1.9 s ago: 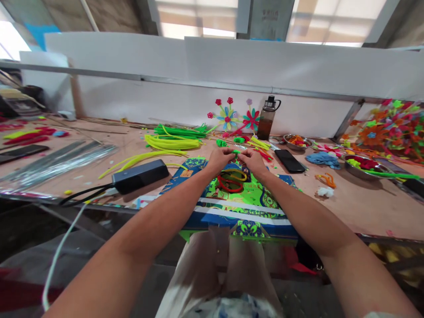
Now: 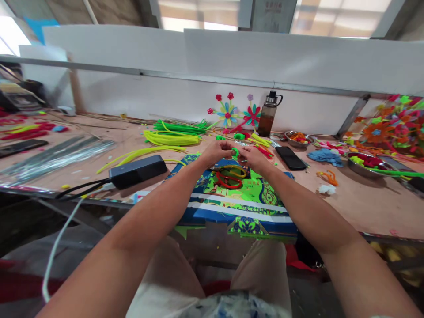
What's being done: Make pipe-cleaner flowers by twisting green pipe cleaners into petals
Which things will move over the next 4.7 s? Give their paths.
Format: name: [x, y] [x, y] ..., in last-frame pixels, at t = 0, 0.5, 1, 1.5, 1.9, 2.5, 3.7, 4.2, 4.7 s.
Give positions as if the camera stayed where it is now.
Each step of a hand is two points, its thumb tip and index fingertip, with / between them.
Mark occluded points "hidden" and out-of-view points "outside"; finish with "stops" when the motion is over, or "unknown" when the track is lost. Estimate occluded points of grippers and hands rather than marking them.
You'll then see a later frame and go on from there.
small twisted green pipe-cleaner flower: [235, 153] [237, 156] [234, 151] [236, 148] [235, 151] [237, 149] [229, 146] [230, 152] [236, 152]
left hand: [239, 155]/[236, 153] [238, 158]/[237, 155] [234, 154]/[233, 152] [239, 153]/[239, 151] [237, 155]/[236, 151] [238, 150]/[236, 151] [230, 148]/[228, 144] [228, 154]/[232, 152] [236, 154]/[237, 154]
right hand: [236, 153]/[238, 156] [237, 157]/[239, 158] [240, 148]/[239, 154] [239, 149]/[242, 154] [239, 153]/[240, 153] [239, 151]/[240, 152] [236, 145]/[235, 147] [231, 148]/[233, 153] [236, 154]/[238, 158]

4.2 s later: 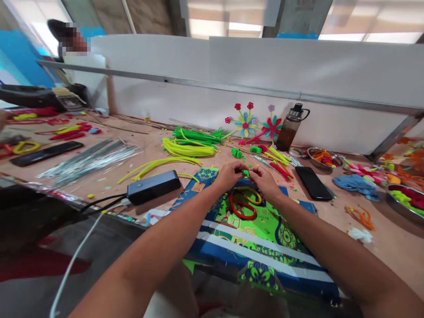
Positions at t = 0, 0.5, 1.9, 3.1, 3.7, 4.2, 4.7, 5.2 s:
small twisted green pipe-cleaner flower: [246, 173] [253, 173] [251, 176] [251, 173] [239, 164] [246, 167] [247, 169] [247, 171]
left hand: [244, 175]/[249, 172] [252, 176]/[253, 176] [251, 180]/[252, 181] [252, 178]/[250, 175] [243, 166]/[240, 163] [248, 171]/[247, 171] stops
right hand: [248, 170]/[249, 174] [253, 176]/[254, 179] [250, 179]/[252, 182] [253, 175]/[253, 180] [207, 210]/[198, 203] [249, 170]/[251, 172] stops

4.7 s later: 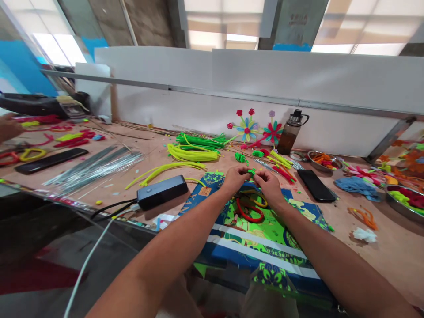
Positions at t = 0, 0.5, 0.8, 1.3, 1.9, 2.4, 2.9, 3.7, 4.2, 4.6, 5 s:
small twisted green pipe-cleaner flower: [252, 172] [252, 174] [253, 173] [254, 173] [255, 175] [254, 175] [256, 174] [249, 169] [242, 170] [243, 168] [238, 163]
left hand: [252, 177]/[253, 174] [251, 177]/[251, 173] [252, 177]/[252, 176] [254, 177]/[254, 175] [258, 176]/[253, 174] [255, 176]/[252, 174] [257, 178]/[256, 178] [252, 171]/[249, 169] [244, 171]/[242, 169] [245, 170]/[242, 167] [242, 164]/[238, 164]
right hand: [253, 175]/[255, 177] [253, 175]/[255, 177] [253, 175]/[255, 177] [255, 174]/[257, 178] [256, 174]/[256, 177] [259, 172]/[258, 175] [256, 176]/[259, 178] [252, 168]/[253, 171] [249, 159]/[241, 153] unknown

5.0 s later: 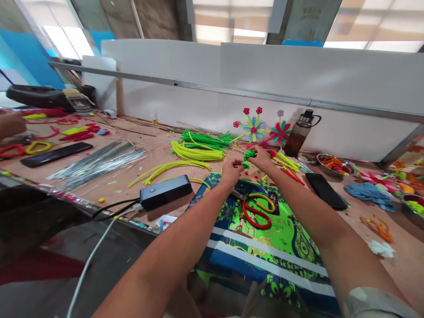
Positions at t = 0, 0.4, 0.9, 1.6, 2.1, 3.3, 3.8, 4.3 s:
coiled green pipe-cleaner flower: [249, 155] [257, 162] [255, 163] [255, 162] [255, 161] [256, 162] stops
left hand: [249, 166]/[244, 165] [254, 167]/[248, 165] [252, 166]/[248, 164] [247, 165]/[249, 157] [246, 164]/[247, 157] [250, 166]/[248, 158] [248, 164]/[246, 160] [253, 168]/[249, 167]
right hand: [249, 160]/[248, 153] [256, 170]/[254, 160] [255, 168]/[256, 163] [259, 162]/[254, 160] [259, 163]/[255, 159] [255, 166]/[252, 159] stops

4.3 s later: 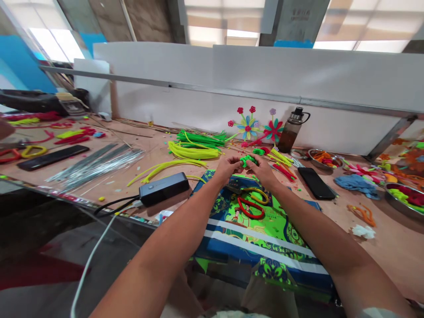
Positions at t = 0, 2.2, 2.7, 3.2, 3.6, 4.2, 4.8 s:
long green pipe cleaner: hidden hidden hidden [201, 129] [212, 125] [256, 161] [247, 164]
left hand: [246, 163]/[242, 163] [246, 154]/[249, 152] [238, 149]/[241, 147] [237, 150]/[240, 149] [234, 149]/[235, 144] [241, 157]/[242, 161] [249, 167]/[251, 162]

